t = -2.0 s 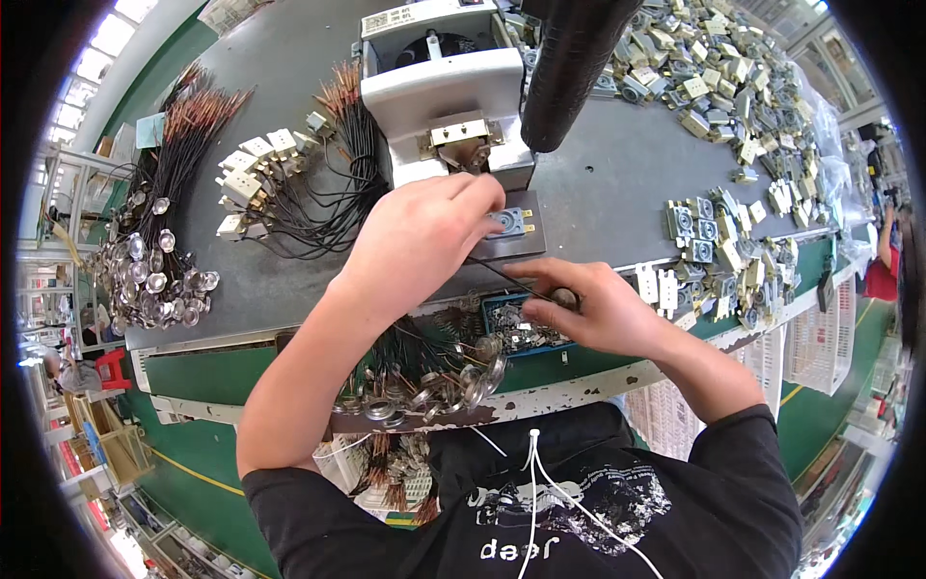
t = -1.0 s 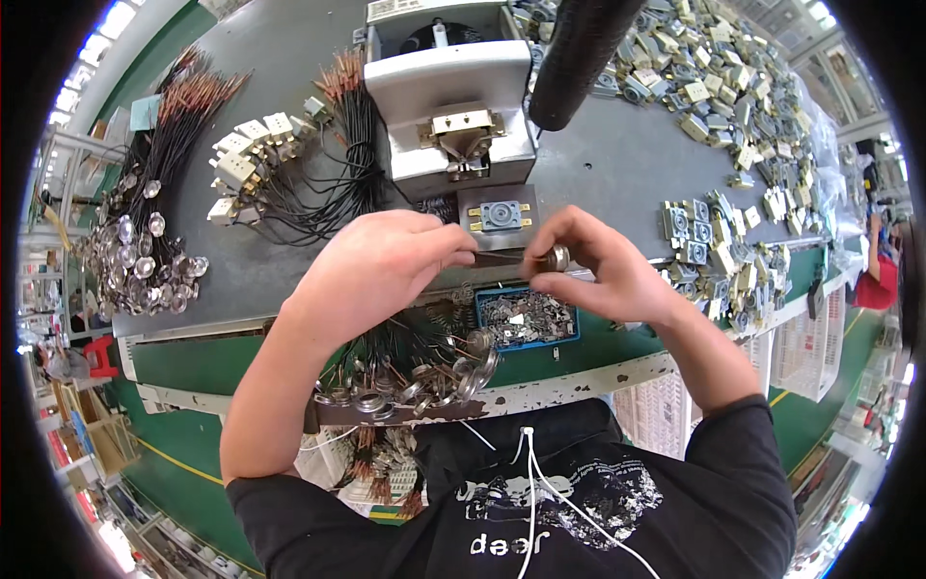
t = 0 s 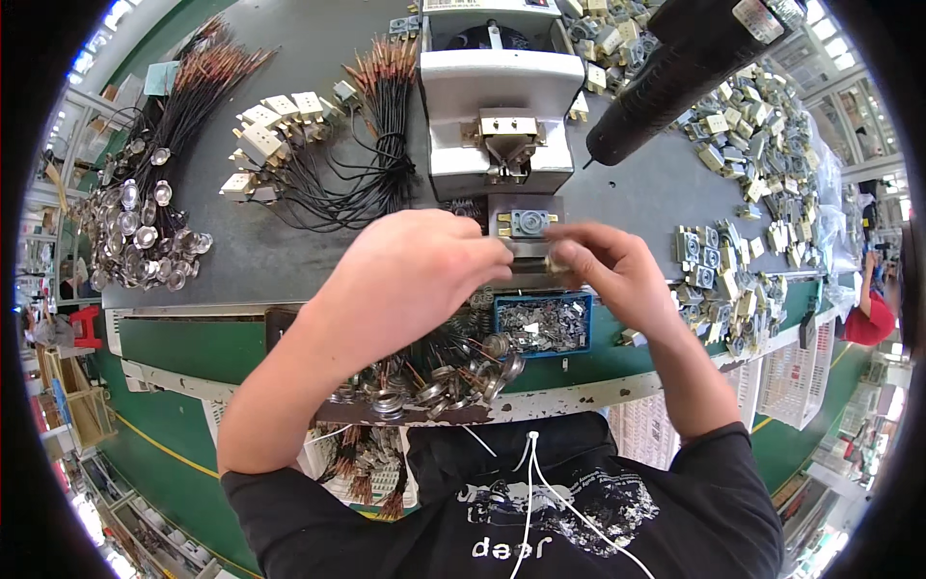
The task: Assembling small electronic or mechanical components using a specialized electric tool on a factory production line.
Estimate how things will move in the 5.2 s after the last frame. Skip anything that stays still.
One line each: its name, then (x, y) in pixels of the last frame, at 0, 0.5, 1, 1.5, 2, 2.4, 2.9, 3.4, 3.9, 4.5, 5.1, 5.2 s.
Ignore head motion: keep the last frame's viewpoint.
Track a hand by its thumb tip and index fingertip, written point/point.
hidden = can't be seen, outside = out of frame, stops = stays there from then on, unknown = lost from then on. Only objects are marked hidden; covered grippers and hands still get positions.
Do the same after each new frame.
black electric screwdriver: (683, 65) (683, 65) (683, 65) (683, 65) (683, 65) (683, 65) (722, 115) (694, 66) (640, 38) (621, 35) (709, 114) (697, 113)
round metal capsule with black lead: (554, 258) (574, 216) (547, 271) (557, 283) (552, 270) (548, 223) (546, 222) (536, 225) stops
left hand: (488, 279)/(499, 259) (496, 275)/(509, 253) (463, 275)/(489, 254) (508, 288)/(487, 268) (504, 293)/(522, 257) (519, 243)/(521, 215) (515, 241)/(533, 207) (518, 243)/(531, 210) stops
right hand: (559, 255)/(544, 227) (562, 221)/(538, 204) (539, 264)/(523, 253) (538, 294)/(514, 259) (567, 264)/(560, 208) (745, 150)/(788, 96) (679, 25)/outside outside (520, 18)/outside (482, 17)/outside (637, 89)/outside (623, 87)/(712, 6)

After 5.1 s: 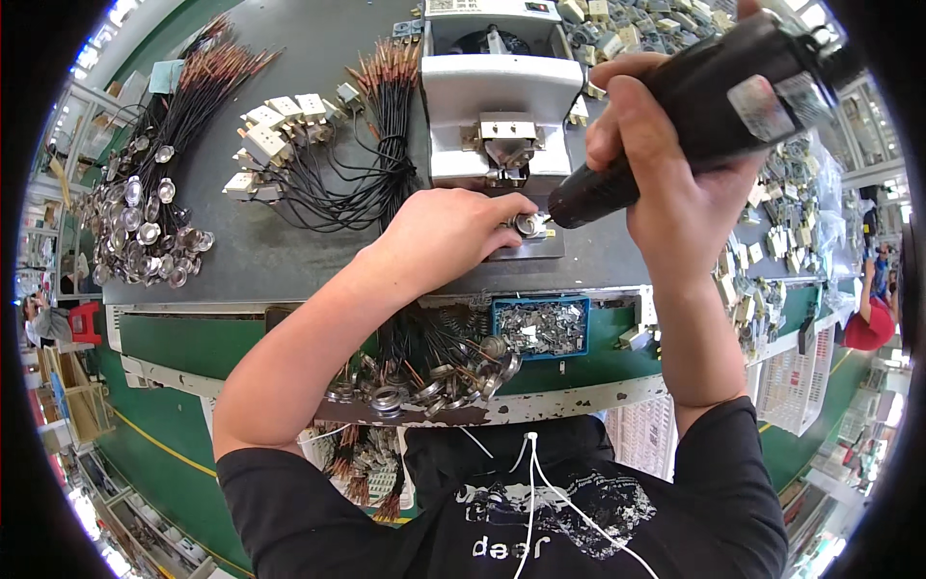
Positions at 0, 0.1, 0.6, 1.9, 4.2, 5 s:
black electric screwdriver: (702, 116) (691, 115) (675, 119) (704, 139) (617, 48) (642, 102)
left hand: (515, 242)/(521, 211) (516, 243)/(520, 210) (517, 244)/(519, 212) (513, 327)/(514, 323) (493, 251)/(486, 244) (494, 249)/(496, 240)
right hand: (627, 89)/(725, 0) (614, 89)/(704, 9) (599, 99)/(701, 14) (653, 72)/(666, 60) (603, 48)/outside (550, 91)/(568, 75)

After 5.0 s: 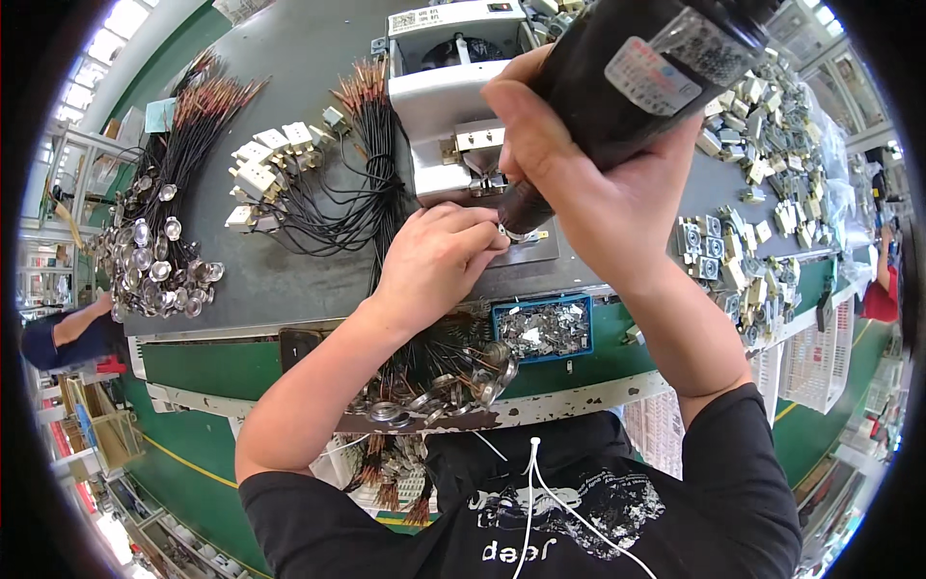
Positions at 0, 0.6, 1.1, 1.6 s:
black electric screwdriver: (615, 90) (542, 90) (524, 102) (676, 46)
round metal capsule with black lead: (518, 234) hidden hidden (519, 254)
left hand: (490, 254)/(492, 245) (502, 243)/(487, 224) (506, 241)/(489, 222) (505, 275)/(522, 241)
right hand: (500, 100)/(517, 79) (442, 133)/(468, 107) (423, 161)/(439, 134) (619, 29)/outside

